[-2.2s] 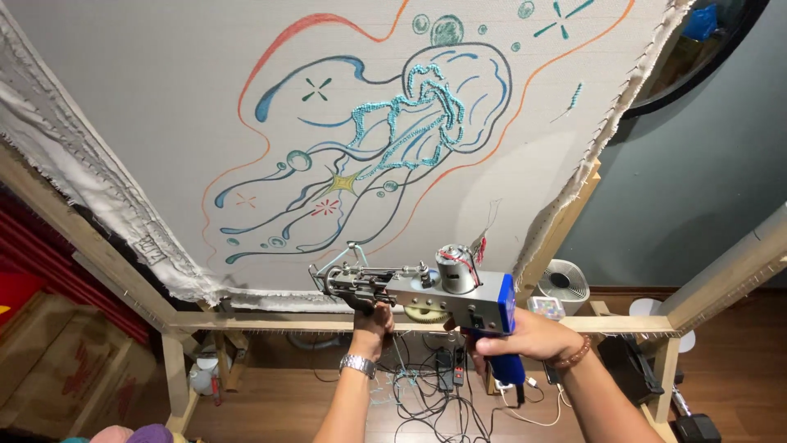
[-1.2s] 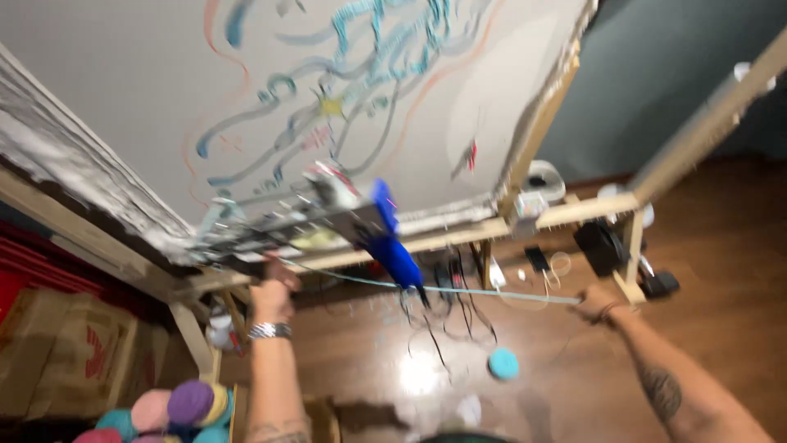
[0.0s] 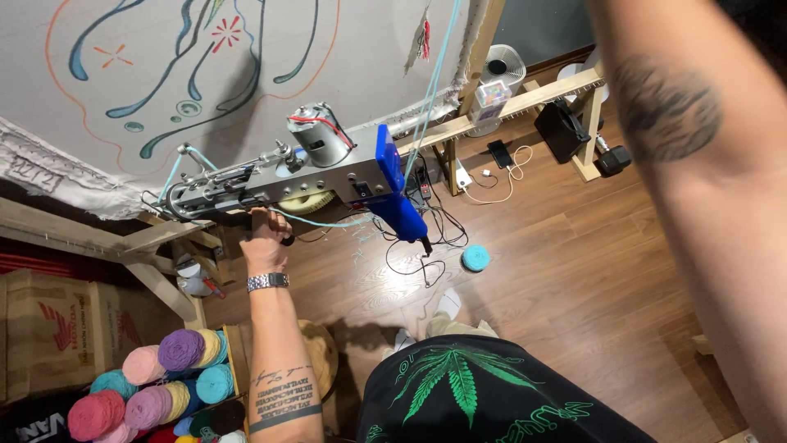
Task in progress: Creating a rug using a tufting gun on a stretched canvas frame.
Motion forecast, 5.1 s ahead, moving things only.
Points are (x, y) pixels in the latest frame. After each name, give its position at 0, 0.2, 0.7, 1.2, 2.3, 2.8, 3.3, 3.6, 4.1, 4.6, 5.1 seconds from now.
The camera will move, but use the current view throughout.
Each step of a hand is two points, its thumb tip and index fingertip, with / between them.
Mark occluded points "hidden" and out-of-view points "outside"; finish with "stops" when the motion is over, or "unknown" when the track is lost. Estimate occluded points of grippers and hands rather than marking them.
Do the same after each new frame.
silver and blue tufting gun: (314, 182) (321, 174) (376, 123) (442, 104) (495, 63) (486, 50) (457, 21) (438, 22) (443, 12) outside outside
light blue yarn strand: (418, 129) (431, 130) (415, 59) stops
left hand: (262, 208)/(260, 228) (265, 202)/(261, 219) (312, 178)/(317, 182) (367, 150)/(371, 156) (414, 122)/(406, 123) (407, 110)/(402, 111) (371, 77)/(378, 79) (359, 76)/(367, 75) (367, 51)/(368, 51) (400, 12)/(400, 15) (415, 6)/(418, 6)
right hand: (473, 23)/(467, 10) (469, 78)/(457, 58) (454, 164)/(427, 140) (476, 135)/(475, 130) (534, 82)/(516, 94) (531, 67)/(513, 89) (501, 44)/(491, 52) (483, 44)/(476, 48) (489, 33)/(466, 31) (500, 48)/(496, 38) (498, 61)/(500, 58)

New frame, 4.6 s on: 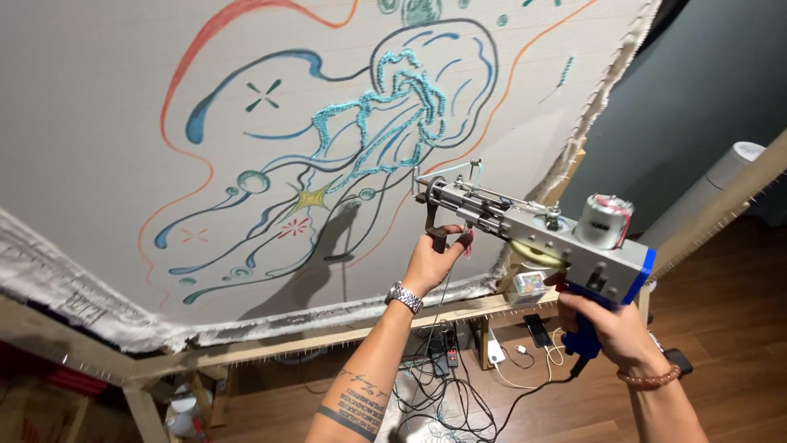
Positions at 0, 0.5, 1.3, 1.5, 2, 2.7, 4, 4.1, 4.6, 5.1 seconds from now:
silver and blue tufting gun: (547, 241) (558, 248) (548, 245) (549, 245) (547, 240) (553, 240) (535, 222) (524, 217) (509, 220) (507, 219)
left hand: (467, 240)/(464, 236) (480, 235)/(481, 230) (482, 224)/(475, 228) (484, 223)/(476, 228) (482, 223)/(476, 227) (480, 218)/(470, 228) (467, 201)/(450, 213) (459, 197)/(442, 208) (435, 180)/(418, 180) (432, 172)/(420, 165)
right hand: (566, 301)/(560, 286) (562, 309)/(563, 304) (564, 318)/(568, 302) (566, 318)/(575, 298) (560, 313)/(565, 296) (547, 306)/(538, 285) (517, 279)/(509, 255) (506, 277)/(504, 256) (477, 258)/(474, 240) (470, 254)/(469, 237)

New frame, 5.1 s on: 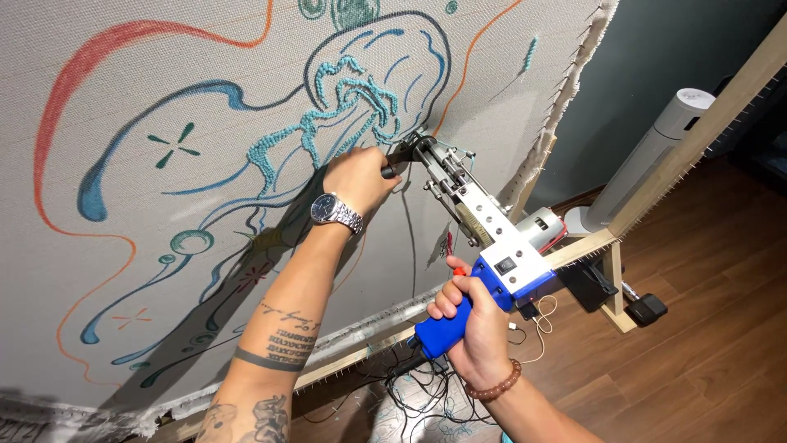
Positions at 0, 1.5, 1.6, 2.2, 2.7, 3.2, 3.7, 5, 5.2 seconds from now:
silver and blue tufting gun: (489, 226) (499, 221) (501, 217) (505, 218) (512, 212) (509, 213) (512, 214) (516, 203) (516, 197)
left hand: (394, 180)/(379, 174) (405, 172)/(386, 169) (405, 173)/(386, 167) (406, 168)/(387, 165) (410, 165)/(391, 168) (408, 158)/(388, 165) (409, 157)/(391, 156) (406, 148)/(393, 150) (406, 139)/(390, 142)
right hand: (456, 281)/(452, 259) (477, 283)/(469, 262) (480, 284)/(471, 257) (488, 280)/(480, 263) (502, 273)/(499, 273) (500, 276)/(495, 263) (501, 279)/(500, 280) (510, 276)/(511, 270) (509, 268)/(508, 265)

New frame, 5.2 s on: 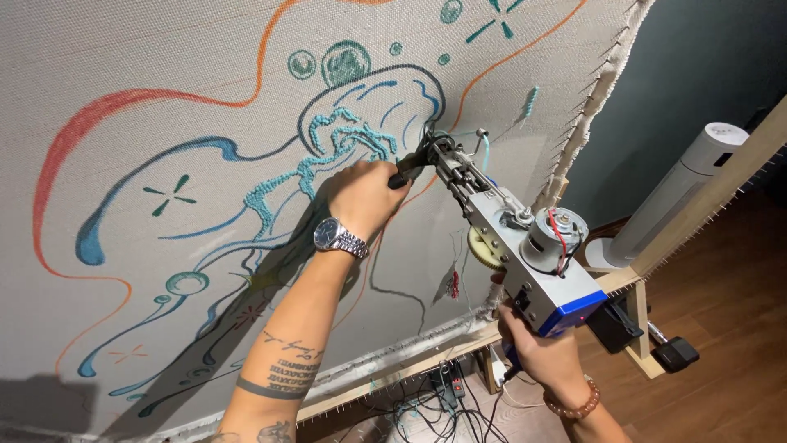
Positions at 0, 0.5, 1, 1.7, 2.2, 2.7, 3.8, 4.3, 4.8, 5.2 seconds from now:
silver and blue tufting gun: (514, 241) (512, 243) (510, 235) (513, 244) (528, 233) (533, 218) (521, 199) (522, 189) stops
left hand: (404, 180)/(389, 182) (400, 167)/(383, 160) (392, 141)/(385, 142) (396, 140)/(391, 137) (405, 156)/(386, 153) (407, 150)/(387, 147) (407, 147)/(398, 143) (405, 135)/(388, 134) (403, 128)/(389, 127) (400, 129)/(391, 123)
right hand: (506, 314)/(506, 310) (487, 308)/(479, 288) (477, 307)/(470, 279) (475, 308)/(469, 285) (508, 304)/(502, 303) (527, 304)/(532, 276) (539, 291)/(546, 258) (538, 284)/(539, 259) (536, 281)/(541, 253) (540, 285)/(546, 250)

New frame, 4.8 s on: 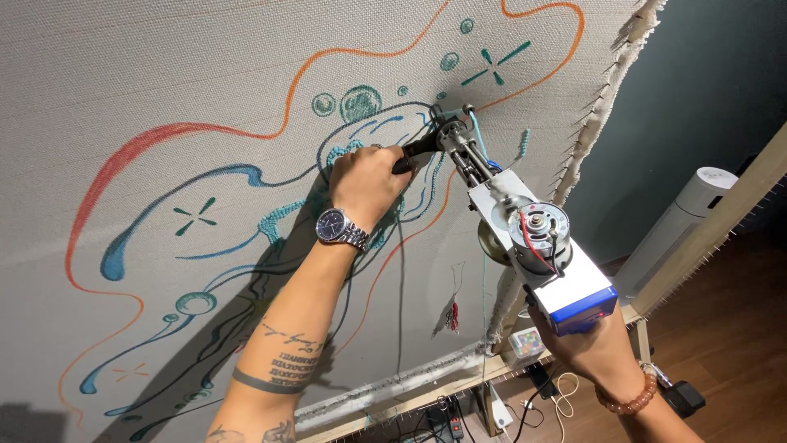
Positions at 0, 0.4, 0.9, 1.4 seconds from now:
silver and blue tufting gun: (519, 224) (517, 222) (514, 208) (513, 207)
left hand: (408, 166)/(396, 164) (406, 166)/(397, 161) (431, 168)/(405, 178) (431, 163)/(398, 167)
right hand: (534, 314)/(538, 287) (537, 318)/(542, 284) (560, 311)/(560, 277) (558, 308)/(561, 278)

